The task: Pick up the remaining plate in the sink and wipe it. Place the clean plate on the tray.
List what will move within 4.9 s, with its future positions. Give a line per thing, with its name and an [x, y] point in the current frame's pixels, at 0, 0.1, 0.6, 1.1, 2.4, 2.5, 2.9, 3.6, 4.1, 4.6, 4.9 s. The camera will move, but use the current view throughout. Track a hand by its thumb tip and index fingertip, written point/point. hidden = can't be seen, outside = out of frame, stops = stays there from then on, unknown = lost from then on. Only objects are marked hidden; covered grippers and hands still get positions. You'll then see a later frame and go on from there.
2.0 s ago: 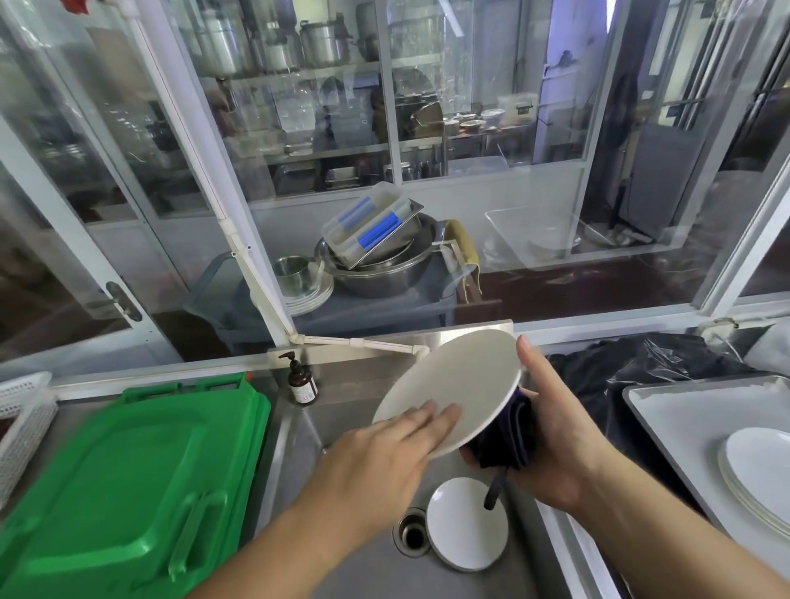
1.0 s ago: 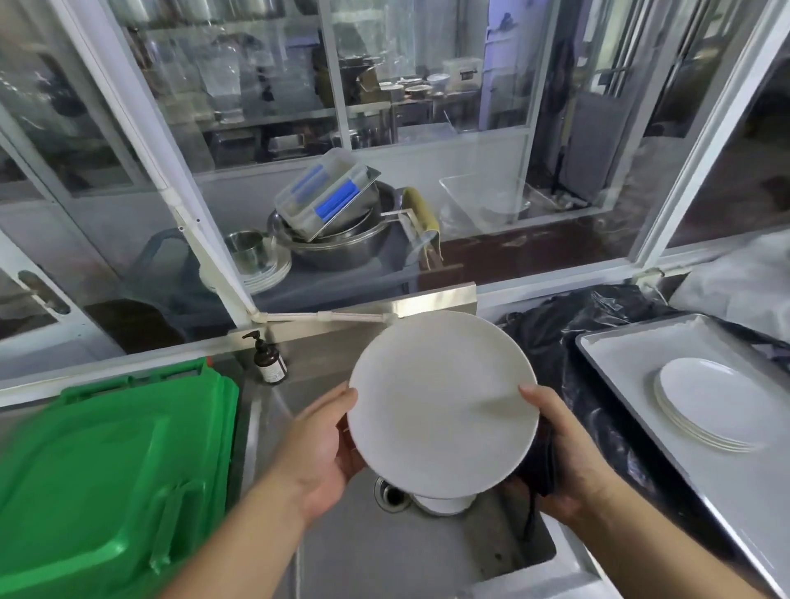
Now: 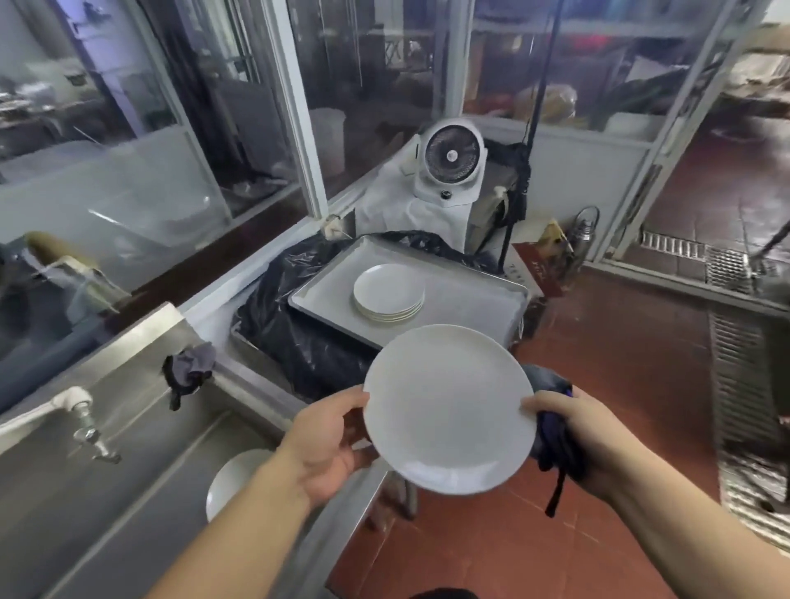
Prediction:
white round plate: [449, 409] [497, 397] [579, 351] [508, 297] [394, 300] [393, 300] [390, 301] [389, 303] [389, 302] [383, 298] [383, 298]
dark gray and purple cloth: [554, 426] [610, 415] [692, 352] [585, 272] [421, 256] [419, 256] [414, 260] [406, 258] [416, 255] [424, 252] [419, 266]
left hand: [374, 401]/[391, 397] [434, 384]/[445, 377] [548, 333]/[548, 325] [471, 285]/[470, 281] [377, 304]/[373, 299] [374, 304]/[372, 298] [367, 301]/[372, 298] [366, 303]/[369, 301] [368, 305]/[374, 301] [388, 311]/[377, 314] [395, 325]/[384, 327]
right hand: [523, 410]/[508, 399] [578, 397]/[558, 386] [662, 337]/[658, 343] [565, 269]/[570, 268] [412, 258]/[408, 259] [409, 258]/[406, 258] [406, 259]/[406, 253] [410, 259]/[407, 253] [412, 259]/[414, 251] [427, 256]/[427, 250] [424, 271]/[419, 264]

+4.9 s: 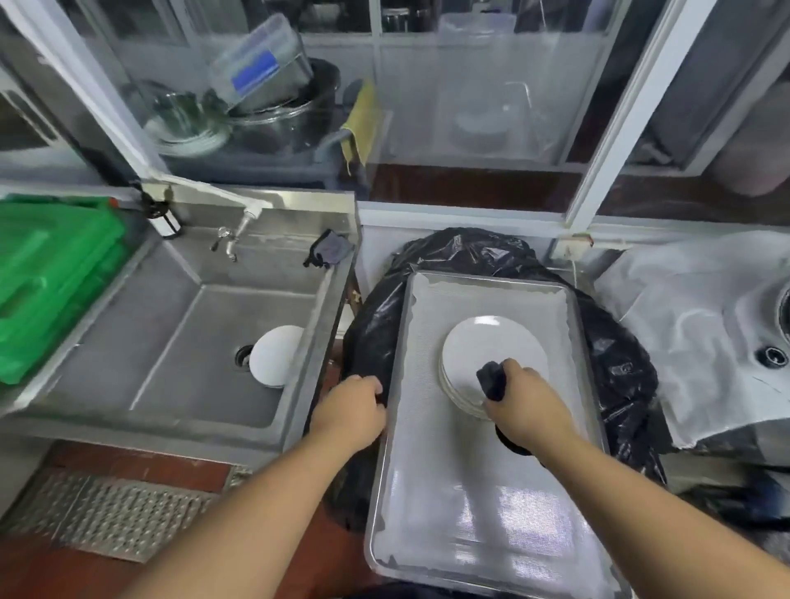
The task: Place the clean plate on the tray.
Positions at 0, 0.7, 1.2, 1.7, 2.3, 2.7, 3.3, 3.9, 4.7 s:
white round plate: [278, 356] [278, 356] [278, 356] [278, 356] [278, 356] [278, 356] [278, 356] [279, 350] [238, 340]
dark gray and purple cloth: [494, 385] [149, 491] [87, 425] [136, 340] [208, 340] [235, 361] [276, 368] [288, 366] [271, 356]
left hand: [378, 400]/[381, 387] [2, 585]/[17, 564] outside [14, 409]/[19, 408] [122, 350]/[119, 351] [164, 354]/[162, 357] [230, 354]/[217, 354] [256, 359]/[256, 364] [223, 351]/[228, 347]
right hand: [490, 398]/[501, 384] [145, 512]/[156, 483] [92, 431]/[98, 413] [143, 347]/[148, 343] [203, 333]/[217, 343] [230, 356]/[244, 362] [267, 370]/[285, 369] [279, 367]/[294, 367] [261, 358]/[280, 358]

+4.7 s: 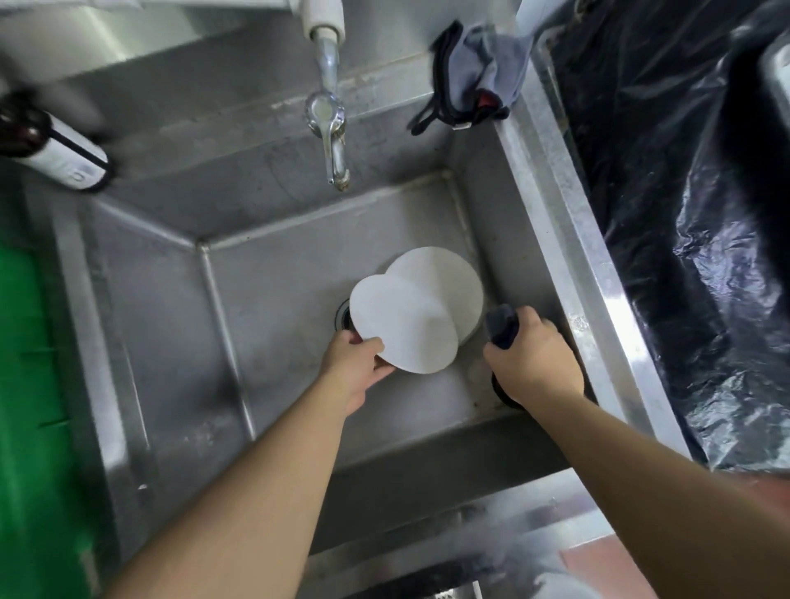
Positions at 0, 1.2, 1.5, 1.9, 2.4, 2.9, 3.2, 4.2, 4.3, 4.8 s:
white round plate: [402, 324] [274, 555] hidden hidden hidden hidden hidden hidden hidden hidden

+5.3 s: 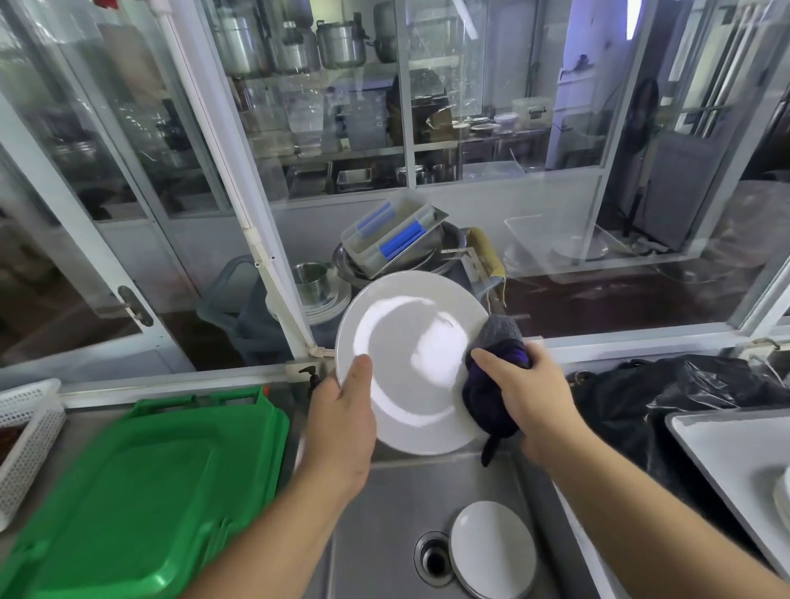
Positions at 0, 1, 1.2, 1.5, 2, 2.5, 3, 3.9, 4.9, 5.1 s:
white round plate: [417, 362] [418, 376] [417, 362] [427, 379] [421, 394] [420, 375] [429, 398] [455, 411] [461, 388] [459, 397]
dark gray and purple cloth: [494, 380] [498, 379] [485, 404] [508, 399] [501, 388] [498, 408] [499, 393] [462, 364] [513, 421] [520, 438]
left hand: [366, 351]/[376, 362] [366, 359]/[378, 372] [378, 379]/[389, 375] [385, 384]/[391, 377] [373, 382]/[383, 386] [385, 399]/[392, 383] [382, 424]/[391, 401] [413, 442]/[416, 395] [420, 452]/[468, 391] [421, 456]/[473, 407]
right hand: [473, 350]/[490, 349] [474, 349]/[493, 341] [467, 372]/[486, 374] [485, 373]/[501, 365] [474, 366]/[493, 353] [477, 382]/[492, 376] [479, 388]/[505, 358] [452, 360]/[455, 327] [501, 342]/[462, 361] [505, 378]/[473, 375]

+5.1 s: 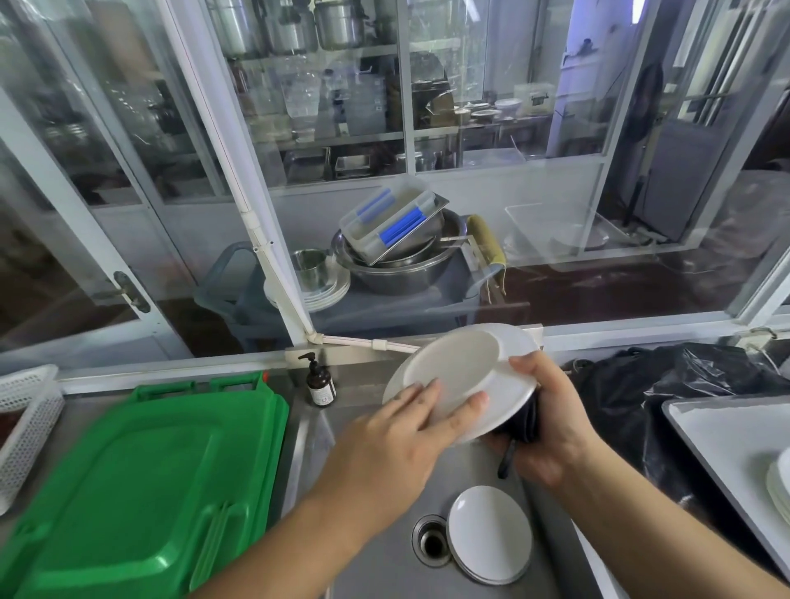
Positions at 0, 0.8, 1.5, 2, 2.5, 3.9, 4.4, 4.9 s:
white round plate: [462, 382] [462, 385] [451, 414] [464, 444] [437, 387] [439, 390] [441, 385] [448, 359]
dark gray and purple cloth: [522, 422] [542, 441] [520, 350] [397, 377] [521, 355] [533, 379] [533, 365] [539, 392]
left hand: [423, 440]/[476, 391] [403, 391]/[415, 379] [414, 416]/[416, 401] [432, 440]/[444, 415] [403, 418]/[409, 393] [362, 361]/[398, 350] [394, 361]/[410, 353] [400, 361]/[421, 345]
right hand: [508, 363]/[475, 361] [518, 384]/[488, 362] [507, 334]/[501, 322] [407, 410]/[391, 381] [494, 317]/[492, 321] [503, 345]/[502, 352] [507, 325]/[510, 332] [517, 350]/[515, 359]

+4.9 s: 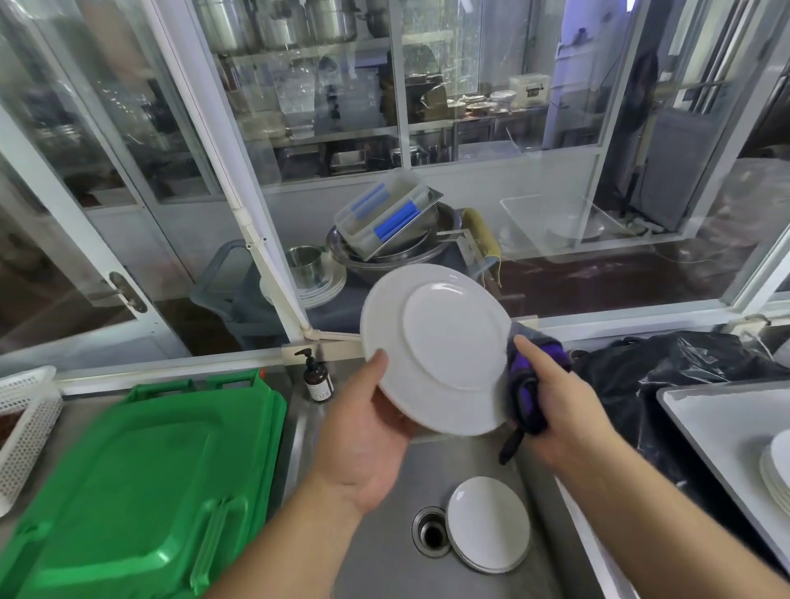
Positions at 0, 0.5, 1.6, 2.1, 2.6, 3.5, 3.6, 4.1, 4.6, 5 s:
white round plate: [438, 350] [429, 342] [436, 349] [432, 355] [444, 363] [453, 392] [469, 408] [431, 357] [456, 338] [506, 361]
dark gray and purple cloth: [530, 380] [519, 376] [507, 409] [529, 377] [438, 391] [447, 383] [448, 355] [512, 353] [517, 369] [583, 401]
left hand: [389, 352]/[411, 336] [401, 373]/[404, 342] [427, 387]/[415, 349] [398, 379]/[402, 350] [416, 382]/[429, 362] [426, 410]/[440, 388] [439, 422]/[453, 399] [410, 397]/[414, 370] [439, 391]/[430, 416] [458, 416]/[500, 379]
right hand: [507, 339]/[505, 349] [500, 331]/[499, 339] [498, 362]/[491, 368] [511, 331]/[525, 341] [432, 414]/[427, 389] [433, 387]/[429, 366] [432, 355]/[431, 335] [498, 318]/[508, 325] [512, 326]/[505, 326] [621, 301]/[535, 339]

